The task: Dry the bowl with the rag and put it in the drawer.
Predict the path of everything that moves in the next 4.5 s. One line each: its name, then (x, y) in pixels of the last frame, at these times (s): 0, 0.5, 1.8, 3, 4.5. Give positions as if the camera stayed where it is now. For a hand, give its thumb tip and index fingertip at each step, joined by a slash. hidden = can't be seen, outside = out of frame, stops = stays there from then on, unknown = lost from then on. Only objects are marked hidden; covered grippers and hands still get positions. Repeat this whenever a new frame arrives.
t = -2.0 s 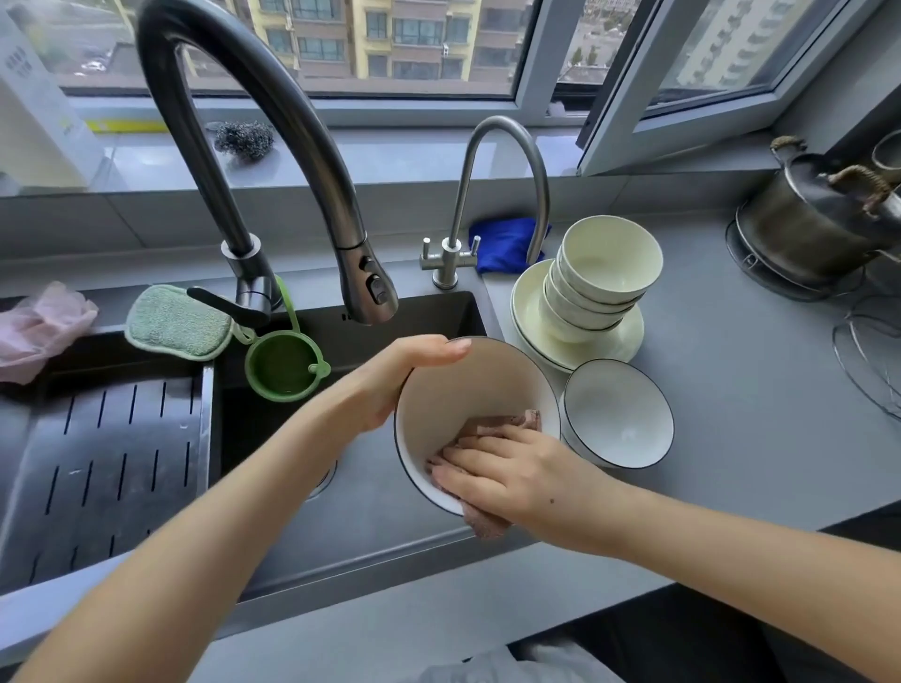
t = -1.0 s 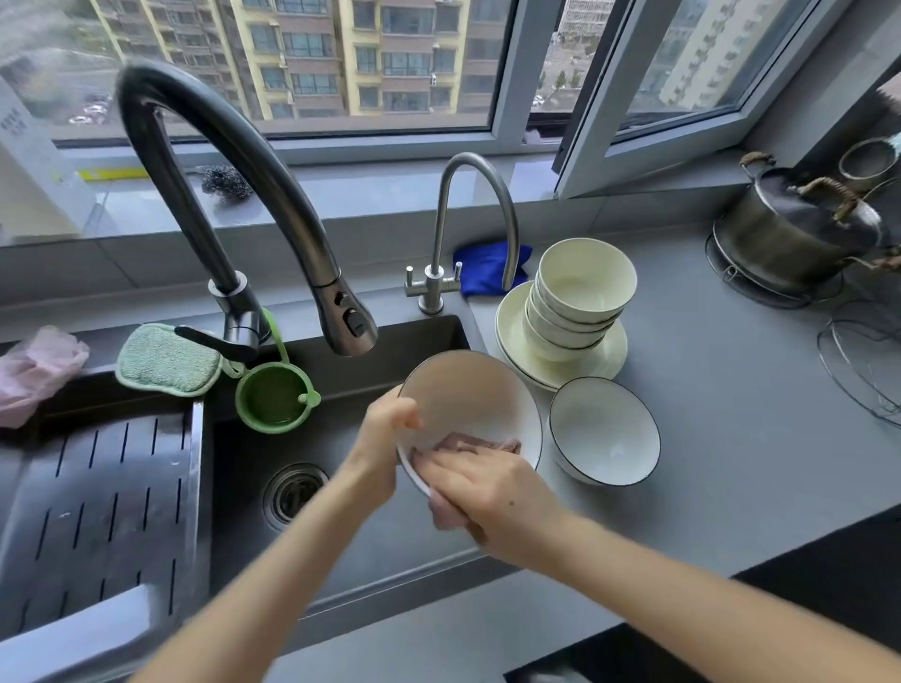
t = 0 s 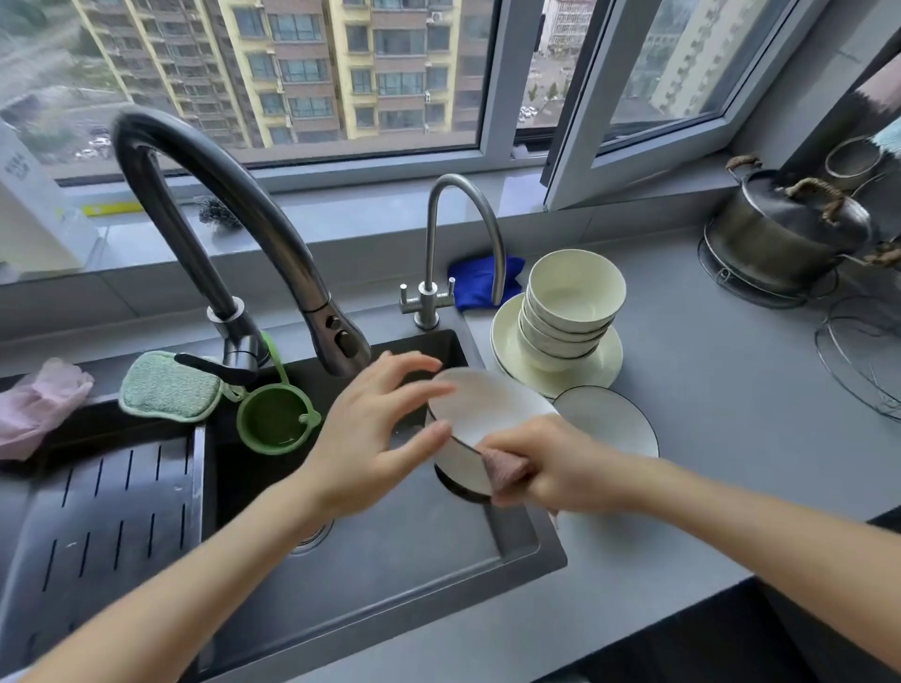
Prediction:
white bowl with dark rim and brown foot: (481, 427) (509, 449) (499, 343) (549, 371) outside
dusty pink rag: (504, 470) (565, 348) (534, 395) (639, 346) hidden
left hand: (452, 422)/(459, 387) (489, 413)/(486, 433) (466, 337)/(482, 336) (555, 349)/(560, 352) outside
right hand: (502, 479)/(516, 475) (560, 383)/(532, 336) (497, 429)/(486, 376) (629, 361)/(605, 317) unknown

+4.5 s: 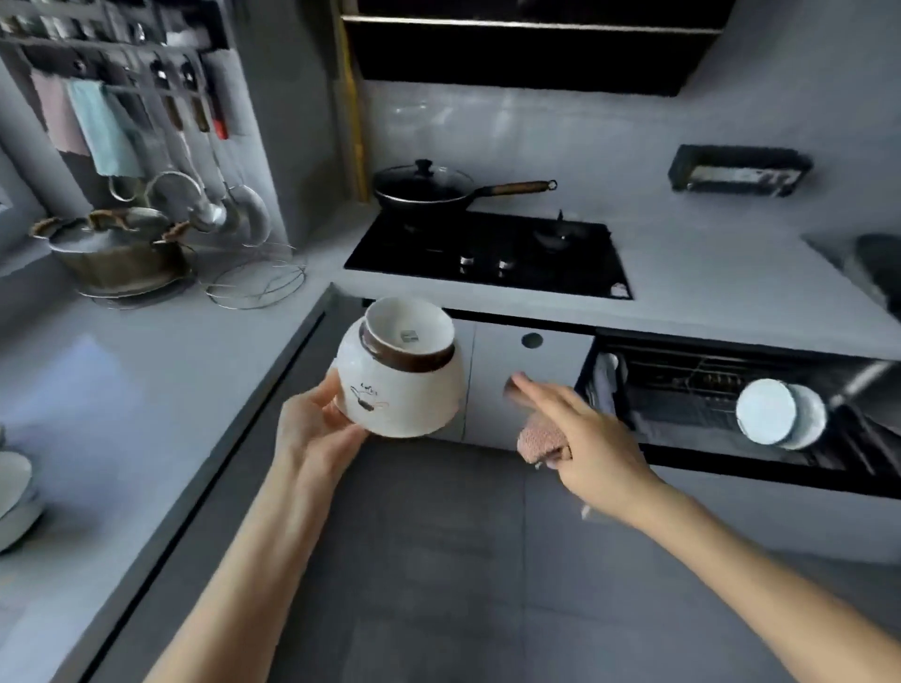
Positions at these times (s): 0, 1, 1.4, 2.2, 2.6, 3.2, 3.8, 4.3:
white bowl with dark rim and brown foot: (401, 370) (705, 381) (677, 384) (670, 378) (670, 378) hidden hidden hidden
dusty pink rag: (541, 437) (829, 398) (756, 394) (727, 357) (632, 335) (325, 390) outside outside
left hand: (345, 379)/(364, 364) (691, 397)/(704, 403) (668, 420)/(681, 415) (696, 374)/(681, 373) (608, 339)/(614, 337) (287, 370)/(290, 375) outside outside
right hand: (558, 452)/(509, 372) (807, 399)/(816, 375) (744, 400)/(737, 381) (718, 363)/(712, 348) (635, 319)/(626, 317) (337, 356)/(330, 348) (14, 377)/outside outside

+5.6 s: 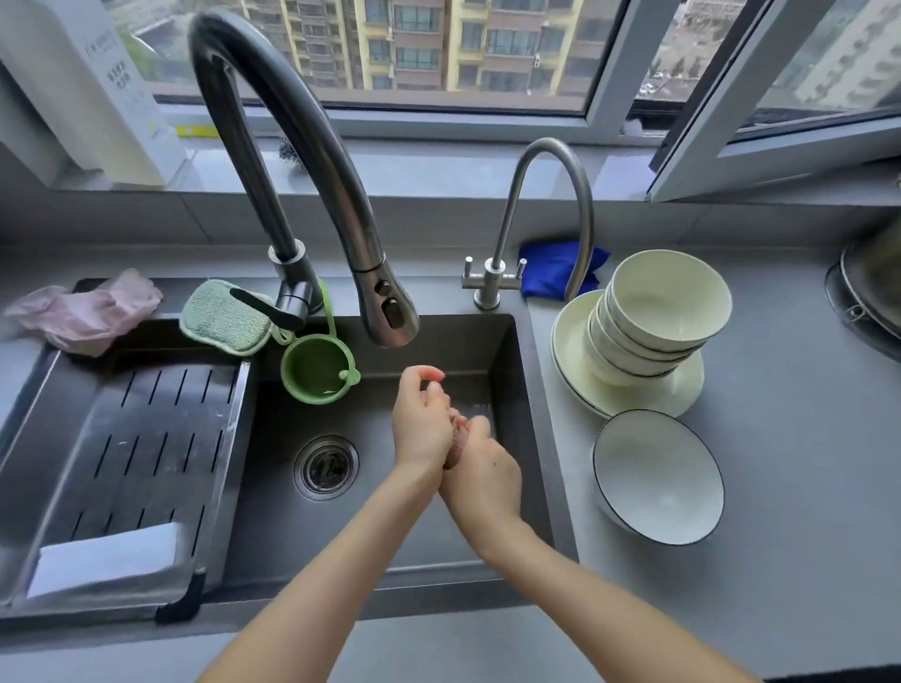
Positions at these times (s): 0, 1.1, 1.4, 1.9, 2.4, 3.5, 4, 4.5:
white bowl with dark rim and brown foot: (656, 477) (656, 477) (656, 477) (656, 477) (651, 477) (488, 476) (477, 471) (479, 449)
dusty pink rag: (456, 439) (469, 468) (479, 464) (552, 430) (804, 426) (508, 467) (463, 457) (462, 482)
left hand: (432, 387)/(447, 377) (494, 392)/(478, 429) (478, 405)/(487, 438) (501, 371)/(507, 405) (637, 473)/(604, 467) (443, 404)/(460, 433) (446, 394)/(466, 416) (436, 385)/(471, 408)
right hand: (443, 451)/(458, 446) (454, 504)/(465, 504) (459, 483)/(457, 498) (525, 443)/(532, 455) (781, 441)/(793, 440) (516, 522)/(509, 516) (451, 519)/(414, 462) (429, 545)/(402, 461)

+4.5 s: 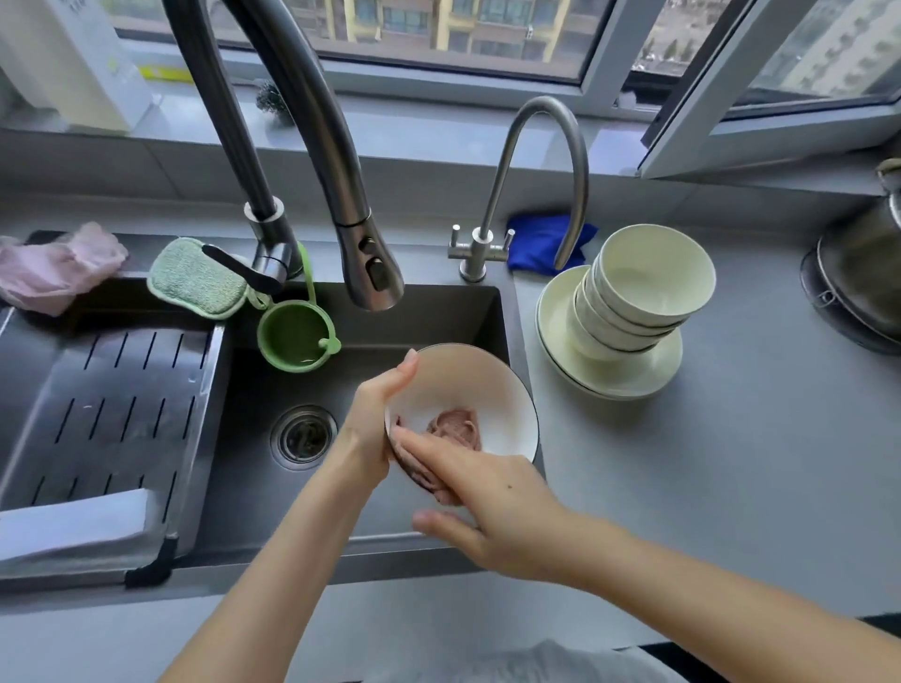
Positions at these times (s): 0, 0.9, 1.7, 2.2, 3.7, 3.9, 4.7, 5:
white bowl with dark rim and brown foot: (462, 417) (531, 378) (556, 354) (544, 441) (648, 389) (617, 379) (618, 354) (606, 361)
dusty pink rag: (445, 448) (514, 383) (528, 366) (522, 439) (630, 304) (639, 267) (588, 265) (546, 276)
left hand: (420, 351)/(454, 377) (477, 363)/(504, 340) (507, 352)/(518, 328) (534, 375)/(550, 404) (559, 385)/(552, 374) (560, 378)/(539, 366) (560, 316)/(568, 306) (566, 313)/(580, 313)
right hand: (409, 508)/(384, 425) (544, 401)/(484, 409) (540, 408)/(491, 384) (550, 452)/(508, 472) (637, 356)/(598, 291) (628, 297)/(634, 238) (579, 270)/(559, 260) (560, 277)/(531, 260)

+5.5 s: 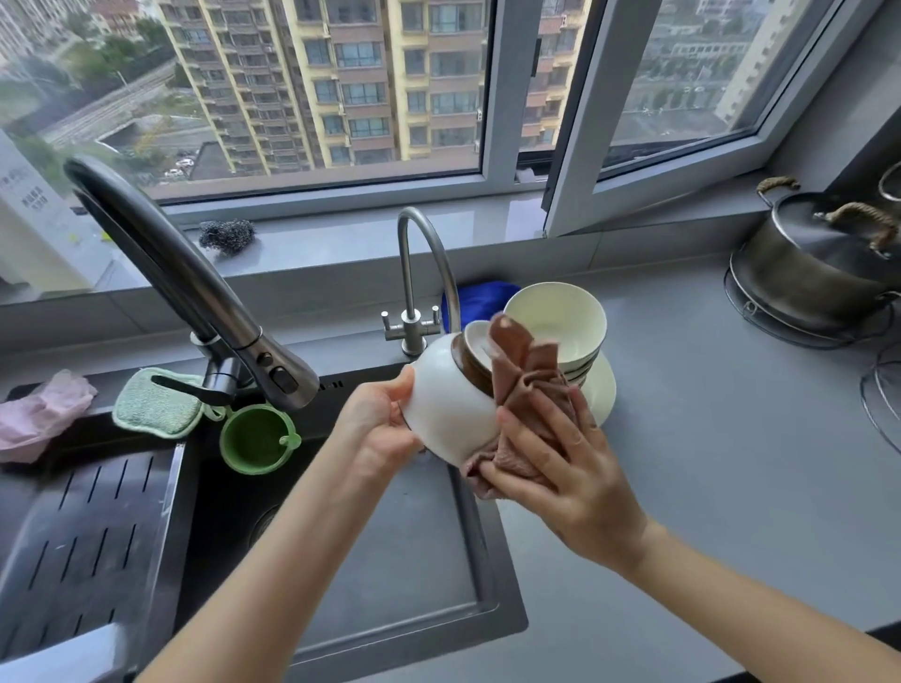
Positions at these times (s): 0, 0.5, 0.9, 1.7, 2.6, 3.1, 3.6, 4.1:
white bowl with dark rim and brown foot: (465, 396) (533, 391) (622, 425) (779, 432) outside hidden hidden hidden
dusty pink rag: (524, 401) (622, 383) (700, 355) (844, 428) outside hidden hidden hidden
left hand: (421, 368)/(440, 365) (488, 369)/(486, 359) (579, 379)/(587, 365) (774, 502)/(797, 497) outside unknown
right hand: (510, 459)/(487, 452) (598, 395)/(603, 348) (727, 371)/(669, 310) (812, 400)/(766, 373) outside unknown

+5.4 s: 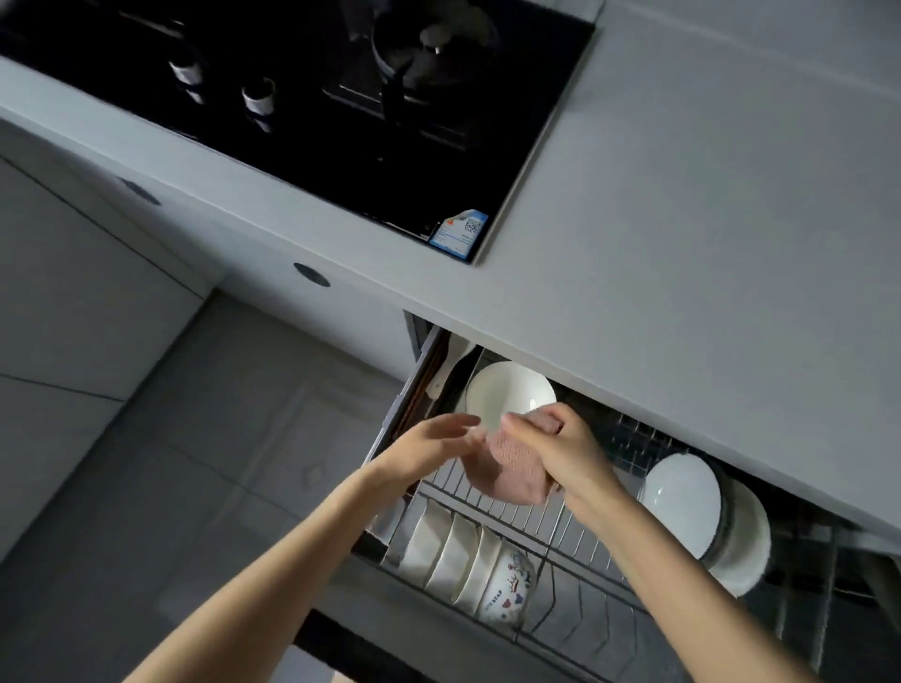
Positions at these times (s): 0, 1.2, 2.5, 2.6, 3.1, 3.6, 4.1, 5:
dusty pink rag: (511, 459) outside outside outside outside outside outside outside

